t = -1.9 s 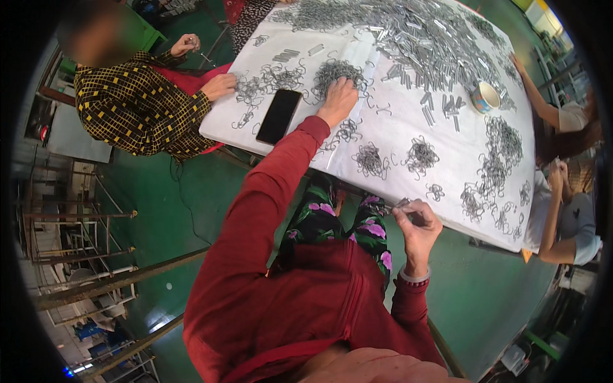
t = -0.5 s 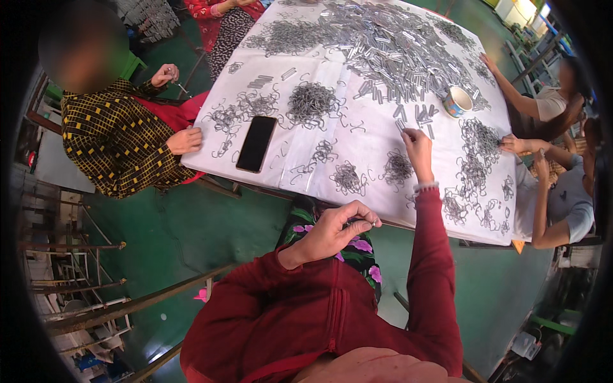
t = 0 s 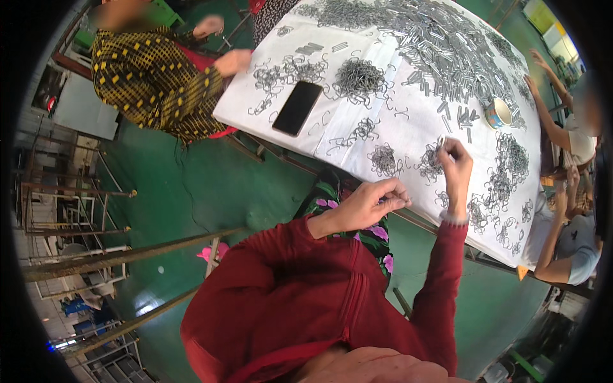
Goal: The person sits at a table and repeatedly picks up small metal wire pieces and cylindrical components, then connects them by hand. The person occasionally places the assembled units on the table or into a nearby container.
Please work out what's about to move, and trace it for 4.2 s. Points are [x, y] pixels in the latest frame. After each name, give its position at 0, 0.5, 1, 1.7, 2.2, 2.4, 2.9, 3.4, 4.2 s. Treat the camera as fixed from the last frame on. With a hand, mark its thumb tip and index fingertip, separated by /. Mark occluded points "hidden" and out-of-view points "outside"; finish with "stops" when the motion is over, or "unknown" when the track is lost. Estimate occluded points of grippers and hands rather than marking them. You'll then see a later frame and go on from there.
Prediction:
chain of metal links and hooks: [407, 203] [412, 196] [407, 201] [402, 212] [416, 216] [418, 208] [412, 208] [409, 203] [409, 196]
oblong metal link: [442, 144] [421, 192] [421, 192] [418, 215] [435, 216] hidden hidden hidden hidden
oblong metal link: hidden hidden hidden hidden hidden hidden [445, 126] [423, 166] [418, 190]
left hand: [401, 203]/[403, 201] [404, 202]/[406, 192] [355, 94]/[352, 95] [392, 140]/[396, 136] [433, 196]/[434, 186] [421, 191]/[423, 183] [405, 213]/[409, 207] [402, 200]/[404, 197] [389, 183]/[394, 162]
right hand: [441, 151]/[441, 145] [421, 199]/[430, 190] [417, 202]/[424, 195] [419, 208]/[433, 191] [421, 203]/[436, 182] [425, 208]/[445, 183] [443, 129]/[445, 130] [424, 174]/[428, 167] [416, 198]/[424, 192]

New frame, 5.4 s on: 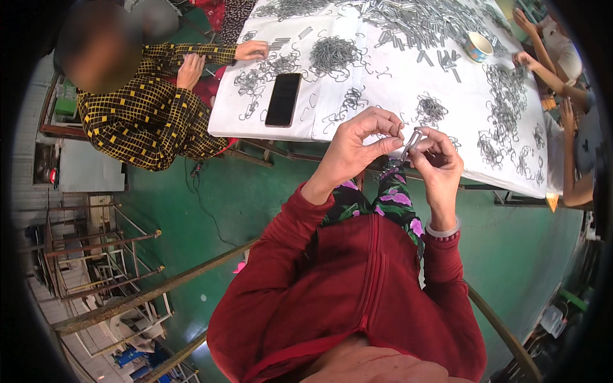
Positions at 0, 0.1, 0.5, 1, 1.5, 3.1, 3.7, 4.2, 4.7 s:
chain of metal links and hooks: [401, 159] [400, 158] [464, 218] [536, 321] hidden hidden hidden hidden hidden
left hand: [399, 143]/[398, 136] [401, 148]/[400, 138] [431, 153]/[442, 138] [519, 180]/[515, 184] [376, 184]/[373, 185] [378, 192]/[378, 189] [342, 98]/[340, 96] [328, 80]/[328, 78] [323, 86]/[323, 79]
right hand: [412, 151]/[417, 129] [412, 152]/[419, 127] [432, 180]/[446, 145] [546, 304]/[557, 312] unknown

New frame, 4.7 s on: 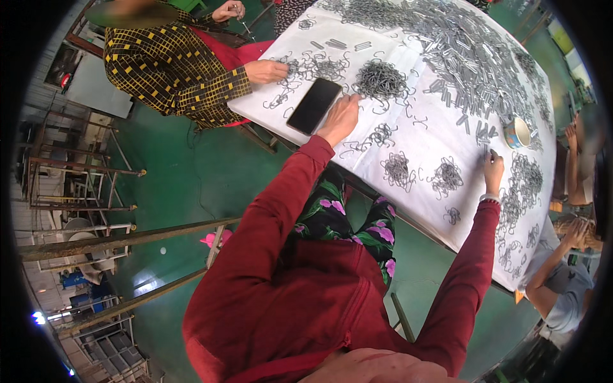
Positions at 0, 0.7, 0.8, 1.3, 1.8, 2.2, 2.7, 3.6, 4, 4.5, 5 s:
chain of metal links and hooks: [489, 154] [508, 188] [500, 234] [499, 266] [481, 245] [482, 244] [460, 233] [421, 220] [419, 224] [408, 243] [419, 219]
oblong metal link: hidden hidden hidden hidden hidden hidden hidden hidden hidden [478, 144] [434, 206]
left hand: [356, 108]/[359, 100] [376, 91]/[377, 88] [369, 77]/[370, 74] [380, 75]/[375, 73] [461, 215]/[464, 209] [448, 170]/[445, 164] [356, 109]/[353, 106] [418, 218]/[420, 214] [412, 220]/[415, 220] [405, 247]/[407, 242] [415, 227]/[415, 220]
right hand: [488, 153]/[492, 150] [506, 187]/[511, 181] [505, 232]/[508, 230] [502, 266]/[506, 266] [486, 248]/[497, 238] [488, 248]/[499, 240] [467, 237]/[475, 224] [416, 226]/[428, 213] [483, 180]/[485, 169] [478, 154]/[480, 144] [433, 209]/[451, 191]

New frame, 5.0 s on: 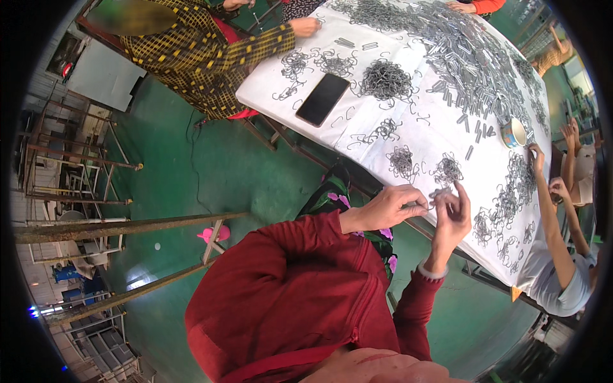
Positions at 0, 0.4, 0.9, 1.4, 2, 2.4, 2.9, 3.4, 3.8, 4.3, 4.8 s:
chain of metal links and hooks: [426, 206] [424, 210] [429, 211] [434, 217] [431, 226] [429, 225] [437, 218] [426, 229] [419, 230] [425, 225] [429, 227]
oblong metal link: [440, 194] [436, 205] [441, 209] [444, 216] [437, 226] [433, 225] [440, 218] [430, 229] [422, 231] [428, 226] [433, 228]
left hand: [423, 213]/[422, 207] [413, 216]/[415, 205] [360, 89]/[354, 89] [372, 78]/[369, 77] [376, 97]/[375, 95] [409, 96]/[410, 93] [411, 94]/[412, 90] [416, 103]/[419, 100] [388, 118]/[390, 110] [367, 136]/[363, 131] [356, 131]/[354, 125]
right hand: [439, 197]/[456, 181] [433, 211]/[447, 200] [437, 215]/[447, 208] [439, 222]/[451, 213] [428, 232]/[441, 224] [426, 232]/[439, 224] [434, 227]/[447, 217] [424, 236]/[436, 228] [415, 235]/[428, 229] [422, 231]/[435, 223] [426, 233]/[440, 226]

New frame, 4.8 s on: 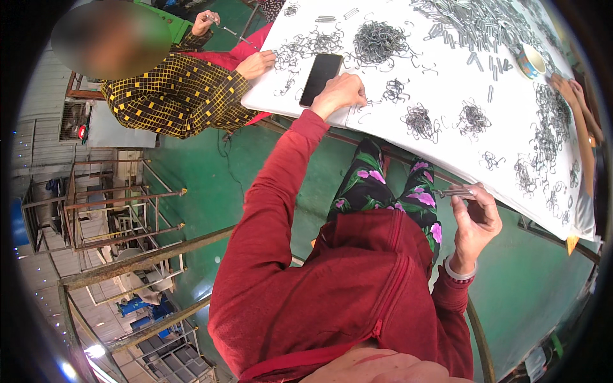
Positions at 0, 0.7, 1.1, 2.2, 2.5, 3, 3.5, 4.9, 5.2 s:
chain of metal links and hooks: [454, 191] [456, 187] [463, 183] [450, 168] [454, 168] [449, 176] [456, 164] [452, 183] [449, 190]
oblong metal link: [459, 191] [460, 186] [467, 183] [451, 168] hidden hidden hidden hidden hidden
oblong metal link: [490, 94] [490, 94] [490, 94] [490, 94] [490, 94] [494, 95] [467, 150] [463, 178] [458, 186]
left hand: [362, 104]/[359, 98] [387, 71]/[387, 69] [399, 60]/[399, 57] [441, 168]/[441, 159] [447, 167]/[447, 162] [443, 178]/[444, 174] [447, 169]/[446, 162] [350, 60]/[350, 60] [360, 57]/[358, 57]
right hand: [452, 199]/[466, 188] [453, 195]/[464, 184] [460, 191]/[471, 180] [447, 180]/[466, 159] [446, 184]/[465, 162] [491, 96]/[496, 91] [467, 158]/[476, 139] [460, 185]/[470, 174] [453, 193]/[464, 181]

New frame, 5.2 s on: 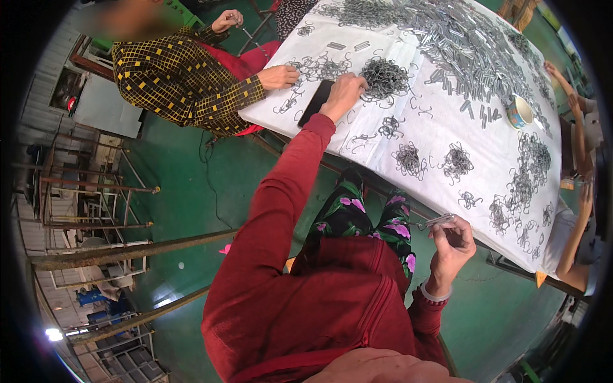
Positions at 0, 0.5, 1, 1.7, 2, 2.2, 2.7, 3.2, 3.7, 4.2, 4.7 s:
chain of metal links and hooks: [432, 223] [435, 217] [426, 219] [422, 212] [432, 210] [424, 207] [413, 220] [421, 201] [421, 203] [429, 202] [421, 209]
oblong metal link: [441, 220] [445, 211] [434, 219] [427, 212] hidden hidden hidden hidden hidden hidden hidden
oblong metal link: hidden hidden hidden hidden hidden hidden [490, 127] [431, 194] [428, 200] [433, 200] [428, 205]
wire S-hook: hidden hidden hidden hidden hidden hidden hidden hidden hidden [366, 88] [431, 191]
left hand: [364, 90]/[361, 89] [366, 98]/[365, 94] [392, 116]/[397, 109] [422, 208]/[423, 205] [420, 208]/[425, 205] [418, 209]/[422, 207] [407, 221]/[409, 219] [419, 205]/[419, 198] [377, 131]/[372, 126] [366, 98]/[367, 98] [420, 203]/[422, 196]
right hand: [435, 227]/[446, 217] [436, 223]/[449, 211] [425, 228]/[436, 215] [420, 219]/[433, 211] [428, 217]/[442, 208] [474, 174]/[476, 169] [487, 128]/[492, 121] [430, 202]/[436, 193] [424, 210]/[434, 199] [429, 210]/[437, 202] [424, 215]/[433, 205]

